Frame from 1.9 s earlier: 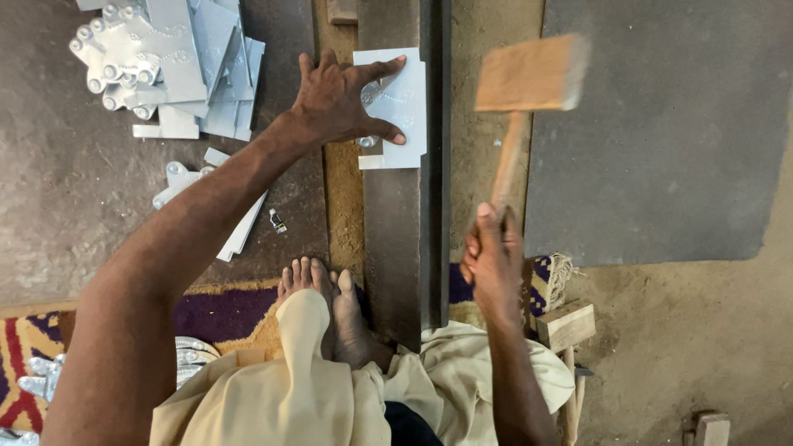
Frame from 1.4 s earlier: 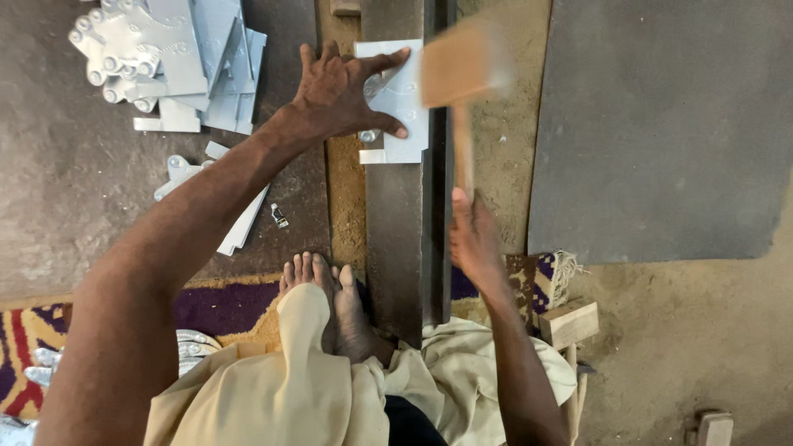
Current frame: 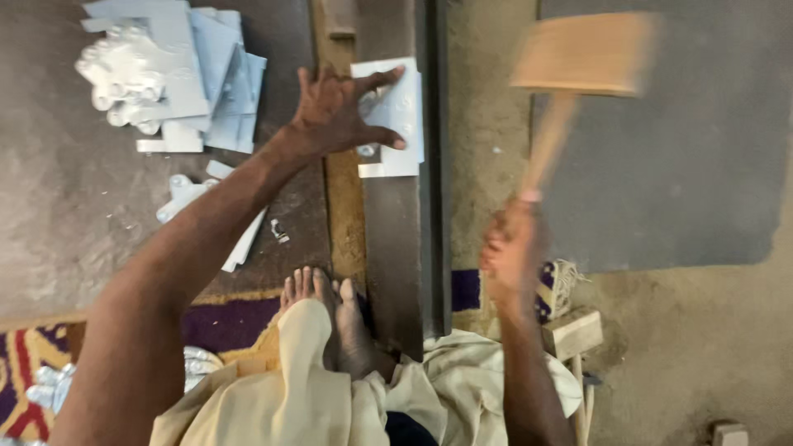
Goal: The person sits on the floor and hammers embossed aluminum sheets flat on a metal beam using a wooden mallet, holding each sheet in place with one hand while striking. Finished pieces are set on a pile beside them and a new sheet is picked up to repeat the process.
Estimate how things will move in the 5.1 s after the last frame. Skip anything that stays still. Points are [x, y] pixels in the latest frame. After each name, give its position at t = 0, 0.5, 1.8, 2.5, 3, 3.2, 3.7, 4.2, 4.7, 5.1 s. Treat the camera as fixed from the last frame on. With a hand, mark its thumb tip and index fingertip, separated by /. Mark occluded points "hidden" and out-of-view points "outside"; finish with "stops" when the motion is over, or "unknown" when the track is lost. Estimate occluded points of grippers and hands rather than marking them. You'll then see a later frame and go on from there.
wooden mallet: [572, 82] [494, 136] [763, 195] [758, 250] [761, 217] [551, 126] [680, 116] [697, 169] [488, 206] [486, 206]
embossed aluminum sheet: [389, 118] [391, 117] [392, 117] [392, 118] [392, 115] [393, 114] [392, 116] [393, 115] [389, 116] [159, 59]
left hand: [403, 154]/[401, 71] [404, 152]/[399, 73] [407, 150]/[402, 70] [403, 149]/[396, 74] [405, 146]/[398, 74] [406, 145]/[401, 71] [408, 139]/[403, 64] [405, 141]/[398, 68] [380, 114]/[370, 32] [155, 106]/[169, 66]
right hand: [524, 207]/[500, 227] [461, 225]/[457, 243] [591, 215]/[547, 227] [659, 284]/[608, 261] [574, 248]/[533, 254] [536, 218]/[505, 234] [571, 198]/[532, 209] [510, 221]/[489, 244] [468, 268]/[462, 289] [460, 270]/[458, 287]

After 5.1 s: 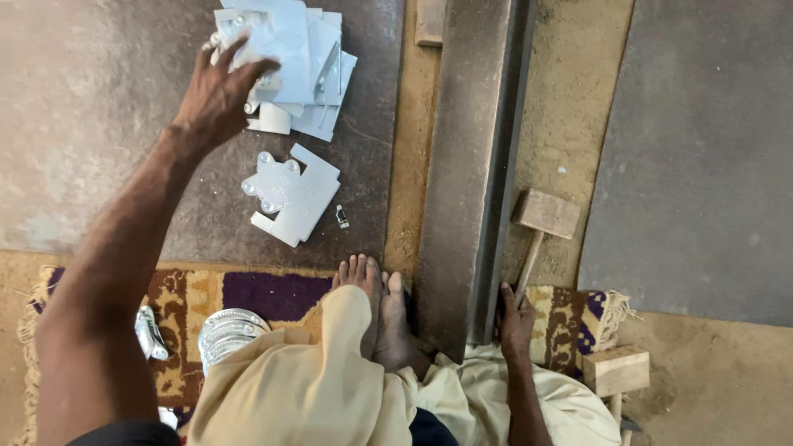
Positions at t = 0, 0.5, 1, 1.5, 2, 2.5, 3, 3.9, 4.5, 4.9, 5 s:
wooden mallet: [544, 225] [543, 226] [543, 225] [544, 226] [544, 227] [581, 164] [545, 131] [603, 145] [710, 168] [686, 112] [780, 131]
embossed aluminum sheet: [270, 50] [253, 64] stops
embossed aluminum sheet: [294, 196] [294, 196] [286, 194] [438, 129] [472, 127] stops
left hand: [257, 91]/[277, 56] [323, 208]/[267, 126] [293, 219]/[226, 141] [406, 110]/[383, 51] [444, 109]/[427, 48] [455, 179]/[469, 88] [460, 178]/[472, 87] stops
right hand: [507, 285]/[502, 302] [505, 286]/[502, 305] [504, 285]/[499, 305] [505, 287]/[504, 305] [512, 287]/[503, 302] [554, 241]/[531, 260] [540, 215]/[521, 239] [573, 251]/[544, 271] [603, 277]/[567, 292] [599, 220]/[563, 243] [594, 213]/[557, 234]

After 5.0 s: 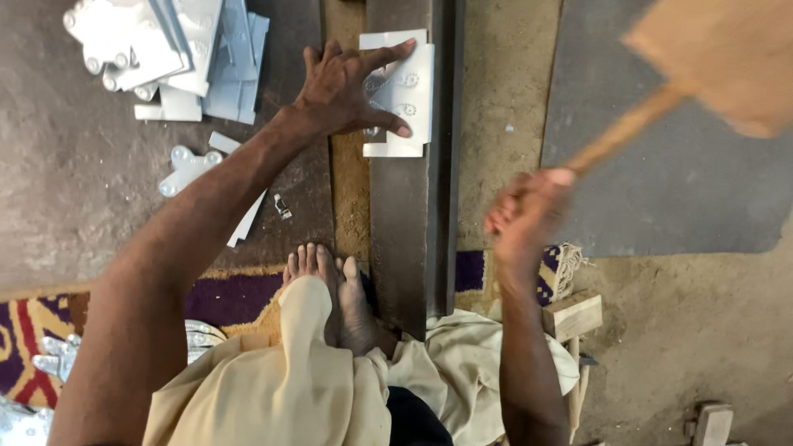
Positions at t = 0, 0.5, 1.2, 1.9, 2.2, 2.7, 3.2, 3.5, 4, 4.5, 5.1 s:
wooden mallet: [700, 77] [776, 201] [676, 146] [493, 102] [495, 117] [580, 66] [512, 86] [635, 78] [546, 129] [609, 65] [487, 128]
left hand: [403, 146]/[404, 50] [401, 145]/[405, 52] [400, 142]/[403, 47] [405, 145]/[409, 47] [402, 141]/[406, 45] [407, 138]/[411, 40] [413, 139]/[419, 38] [407, 136]/[410, 42] [408, 135]/[409, 41] [412, 135]/[421, 45] [411, 132]/[412, 46]
right hand: [533, 176]/[501, 200] [582, 238]/[538, 242] [560, 223]/[524, 234] [471, 191]/[462, 218] [473, 209]/[463, 224] [545, 214]/[508, 228] [488, 188]/[479, 211] [576, 229]/[538, 230] [517, 223]/[493, 241] [552, 188]/[516, 215] [472, 221]/[461, 232]

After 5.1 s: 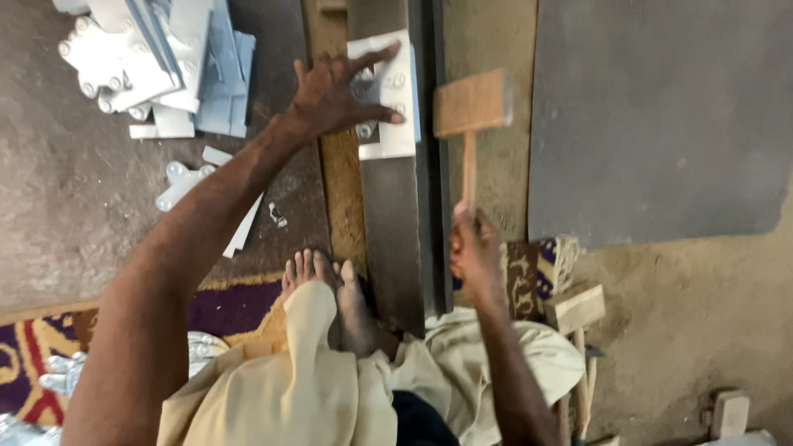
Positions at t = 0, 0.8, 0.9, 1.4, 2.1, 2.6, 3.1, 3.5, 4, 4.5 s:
wooden mallet: [472, 120] [754, 223] [470, 124] [530, 71] [670, 143] [504, 134] [622, 100] [486, 120] [495, 174] [494, 174]
embossed aluminum sheet: [387, 97] [386, 92] [387, 92] [387, 89] [390, 95] [389, 93] [387, 95] [385, 92] [184, 26] [106, 59]
left hand: [398, 130]/[392, 45] [399, 127]/[391, 47] [401, 129]/[395, 48] [402, 119]/[393, 32] [401, 126]/[394, 45] [402, 122]/[395, 40] [402, 120]/[391, 39] [392, 109]/[388, 24] [163, 49]/[163, 23] [234, 179]/[146, 104]
right hand: [465, 214]/[455, 227] [585, 238]/[553, 230] [553, 227]/[529, 219] [540, 161]/[502, 193] [547, 205]/[513, 226] [561, 215]/[531, 232] [551, 176]/[518, 194] [469, 196]/[462, 230] [471, 240]/[472, 258] [472, 240]/[472, 252]

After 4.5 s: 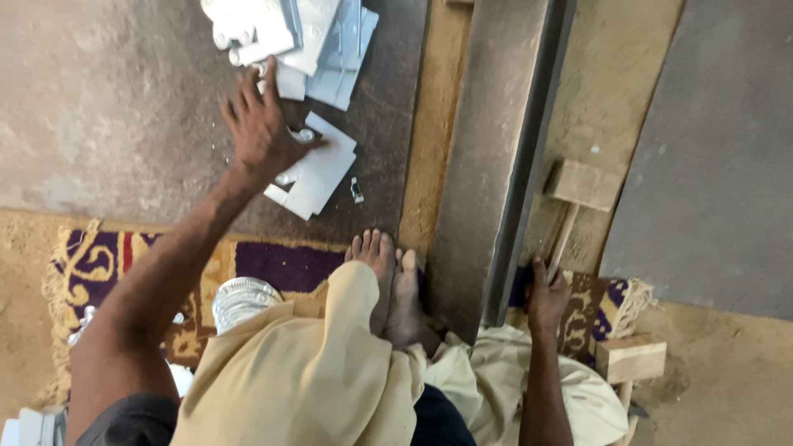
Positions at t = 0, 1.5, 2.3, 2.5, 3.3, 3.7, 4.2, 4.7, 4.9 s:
wooden mallet: [579, 197] [584, 190] [629, 240] [669, 265] [656, 310] [630, 362] [659, 323] [606, 206] [579, 165]
embossed aluminum sheet: [310, 165] [316, 164] [344, 188] hidden hidden hidden hidden [478, 160] [476, 132]
left hand: [323, 149]/[266, 64] [326, 187]/[264, 104] [403, 223]/[362, 193] [418, 231]/[381, 215] [405, 225]/[384, 226] [406, 225]/[393, 229] [610, 272]/[589, 257] [744, 314]/[740, 291] [548, 228]/[553, 204]
right hand: [538, 259]/[534, 272] [542, 254]/[539, 267] [556, 300]/[549, 297] [569, 327]/[559, 326] [553, 383]/[545, 379] [535, 428]/[531, 423] [546, 379]/[544, 374] [546, 286]/[544, 302] [537, 263]/[541, 278]

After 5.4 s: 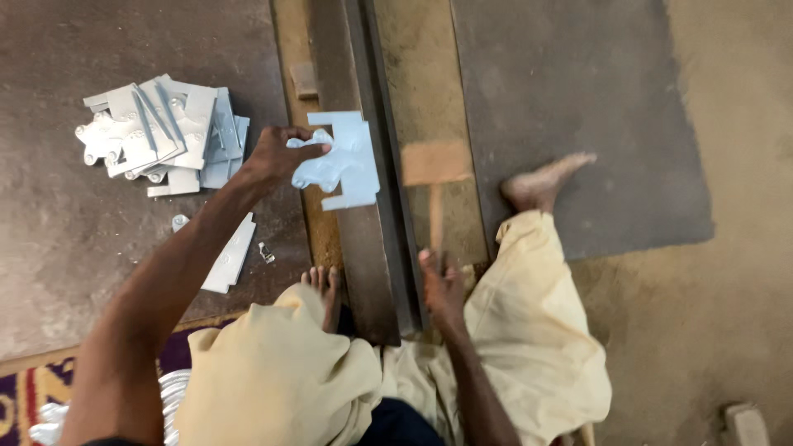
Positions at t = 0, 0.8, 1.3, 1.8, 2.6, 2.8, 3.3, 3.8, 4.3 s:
wooden mallet: [436, 177] [428, 190] [433, 187] [417, 137] [582, 130] [427, 129] [584, 165] [404, 144] [462, 96]
embossed aluminum sheet: [339, 160] [348, 145] [358, 154] stops
left hand: [326, 151]/[316, 147] [349, 162]/[341, 119] [363, 191]/[354, 124] [368, 187]/[355, 117] [368, 184]/[354, 118] [365, 185]/[353, 118] [366, 185]/[353, 118] [366, 183]/[352, 117] [367, 177]/[353, 113]
right hand: [428, 256]/[429, 264] [418, 242]/[418, 257] [437, 237]/[428, 257] [429, 191]/[419, 217] [517, 163]/[482, 167] [433, 191]/[428, 213] [491, 222]/[471, 230] [440, 202]/[433, 225] [460, 174]/[448, 196]

